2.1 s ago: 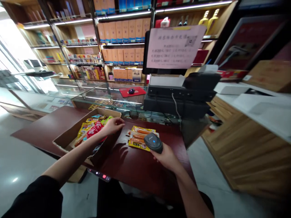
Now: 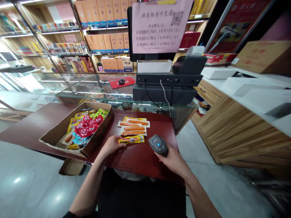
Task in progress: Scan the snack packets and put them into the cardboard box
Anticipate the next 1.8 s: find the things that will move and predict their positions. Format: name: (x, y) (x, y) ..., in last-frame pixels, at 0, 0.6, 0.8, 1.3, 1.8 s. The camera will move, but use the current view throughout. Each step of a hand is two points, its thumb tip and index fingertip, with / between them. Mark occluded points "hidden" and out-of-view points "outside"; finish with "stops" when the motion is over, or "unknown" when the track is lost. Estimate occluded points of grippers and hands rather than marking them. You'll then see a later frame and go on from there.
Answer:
gray handheld barcode scanner: (158, 145) (157, 137) (156, 137) (128, 129) (123, 128)
long yellow sausage snack packet: (131, 140) (134, 127) (133, 127) (68, 116) (65, 134)
left hand: (126, 145)/(124, 142) (127, 128)/(126, 126) (126, 128)/(124, 127) (63, 121)/(62, 121) (71, 122)/(72, 122)
right hand: (156, 152)/(156, 144) (155, 145)/(153, 137) (154, 144)/(152, 136) (127, 137)/(124, 126) (122, 135)/(120, 124)

